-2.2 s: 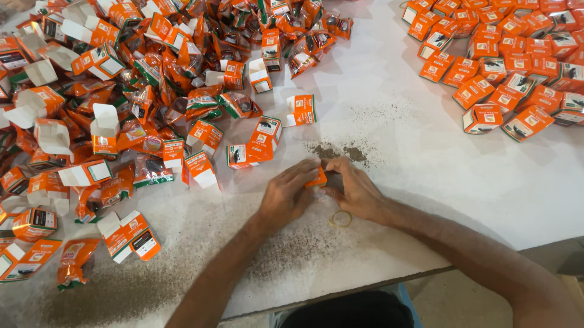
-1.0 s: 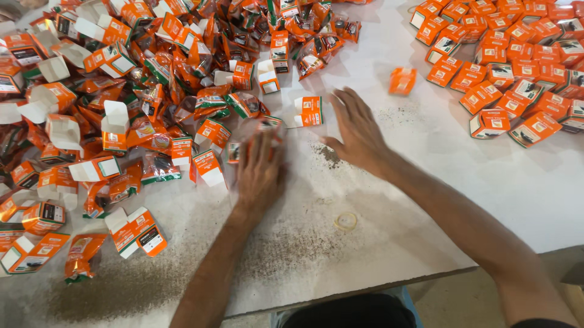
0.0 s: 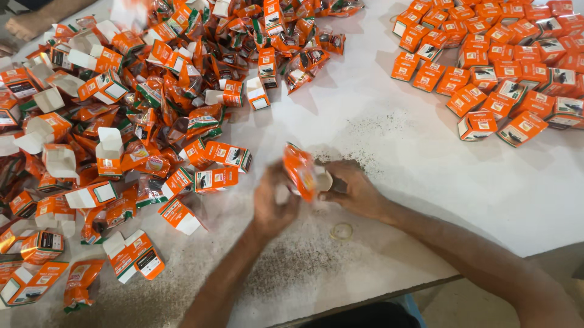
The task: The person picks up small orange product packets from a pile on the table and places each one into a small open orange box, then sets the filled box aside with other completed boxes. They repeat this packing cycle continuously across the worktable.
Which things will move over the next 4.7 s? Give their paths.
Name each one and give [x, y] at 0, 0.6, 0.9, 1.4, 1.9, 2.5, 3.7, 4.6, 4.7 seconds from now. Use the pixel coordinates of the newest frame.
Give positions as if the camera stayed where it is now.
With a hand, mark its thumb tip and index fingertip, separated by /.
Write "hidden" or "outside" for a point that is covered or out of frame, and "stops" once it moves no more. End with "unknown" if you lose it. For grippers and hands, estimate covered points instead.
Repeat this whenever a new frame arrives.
small orange box: [321, 179] [315, 181] [311, 182] [310, 182] [315, 185] [322, 186] [405, 91] stops
small orange box: [228, 156] [228, 156] [228, 156] [228, 156] [228, 156] [228, 156] [322, 157] [312, 173] [313, 171]
orange product packet: [300, 171] [316, 185] [313, 184] [309, 183] hidden hidden hidden hidden hidden
orange product packet: [299, 75] [299, 75] [299, 75] [299, 75] [299, 75] [299, 75] [306, 65] [305, 173] [311, 175]
left hand: [298, 183]/[289, 167] [313, 187]/[311, 173] [307, 178]/[305, 169] [300, 175]/[306, 178] [318, 200]/[315, 180] [317, 205]/[316, 196] [322, 95]/[317, 80] [315, 186]/[315, 166] [317, 181]/[315, 172]
right hand: [323, 198]/[320, 172] [319, 203]/[315, 169] [319, 204]/[316, 167] [322, 198]/[314, 178] [319, 197]/[327, 174] [319, 195]/[319, 172] [325, 176]/[327, 148] [321, 189]/[320, 165] [320, 191]/[317, 166]

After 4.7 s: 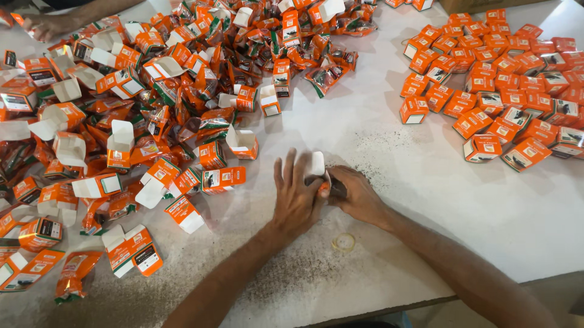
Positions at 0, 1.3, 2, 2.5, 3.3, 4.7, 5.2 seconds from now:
small orange box: [319, 180] [320, 185] [321, 183] [394, 103] stops
small orange box: [243, 144] [243, 144] [243, 144] [319, 175] [321, 180] stops
orange product packet: [216, 121] [216, 121] [216, 121] [216, 121] [232, 119] [316, 185] hidden
left hand: [322, 191]/[321, 182] [320, 191]/[320, 176] [317, 200]/[317, 190] [299, 195]/[306, 173] [236, 130]/[225, 112] [305, 177]/[310, 177] [320, 202]/[320, 180]
right hand: [323, 202]/[323, 177] [322, 198]/[329, 174] [325, 200]/[323, 186] [319, 197]/[327, 155] [321, 201]/[322, 170] [326, 199]/[322, 177] [324, 196]/[332, 175]

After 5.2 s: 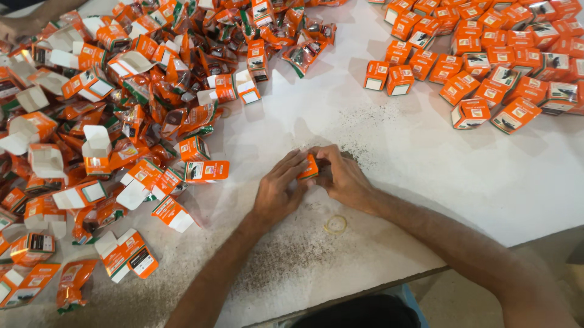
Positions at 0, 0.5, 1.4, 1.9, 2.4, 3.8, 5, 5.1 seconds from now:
small orange box: [308, 167] [310, 167] [380, 94] stops
small orange box: [207, 171] [207, 171] [233, 169] [298, 174] [299, 171] [298, 164] [301, 171] [303, 175]
orange product packet: [201, 118] [201, 118] [201, 118] [202, 115] [202, 109] [297, 167] hidden hidden
left hand: [310, 185]/[307, 164] [304, 176]/[307, 166] [232, 173]/[234, 163] [213, 110]/[191, 110] [206, 108]/[188, 107] [299, 183]/[301, 169] [292, 177]/[297, 161] [299, 186]/[299, 168]
right hand: [314, 179]/[319, 157] [314, 180]/[312, 162] [303, 184]/[305, 142] [303, 190]/[298, 159] [304, 190]/[300, 157] [306, 195]/[303, 164] [307, 189]/[309, 169] [308, 188]/[311, 165]

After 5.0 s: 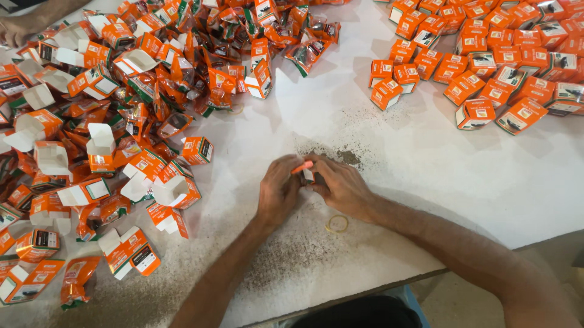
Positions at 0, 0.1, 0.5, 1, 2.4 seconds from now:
small orange box: [304, 170] [306, 174] [305, 174] [316, 151] [359, 77]
small orange box: [259, 79] [259, 79] [259, 79] [259, 79] [312, 156]
orange product packet: [306, 55] [306, 55] [306, 55] [306, 55] [285, 152]
left hand: [295, 176]/[300, 160] [302, 185]/[302, 168] [306, 185]/[306, 176] [297, 178]/[296, 155] [281, 161]/[276, 152]
right hand: [309, 188]/[312, 168] [311, 187]/[314, 164] [310, 188]/[317, 165] [324, 166]/[323, 138] [316, 176]/[314, 154]

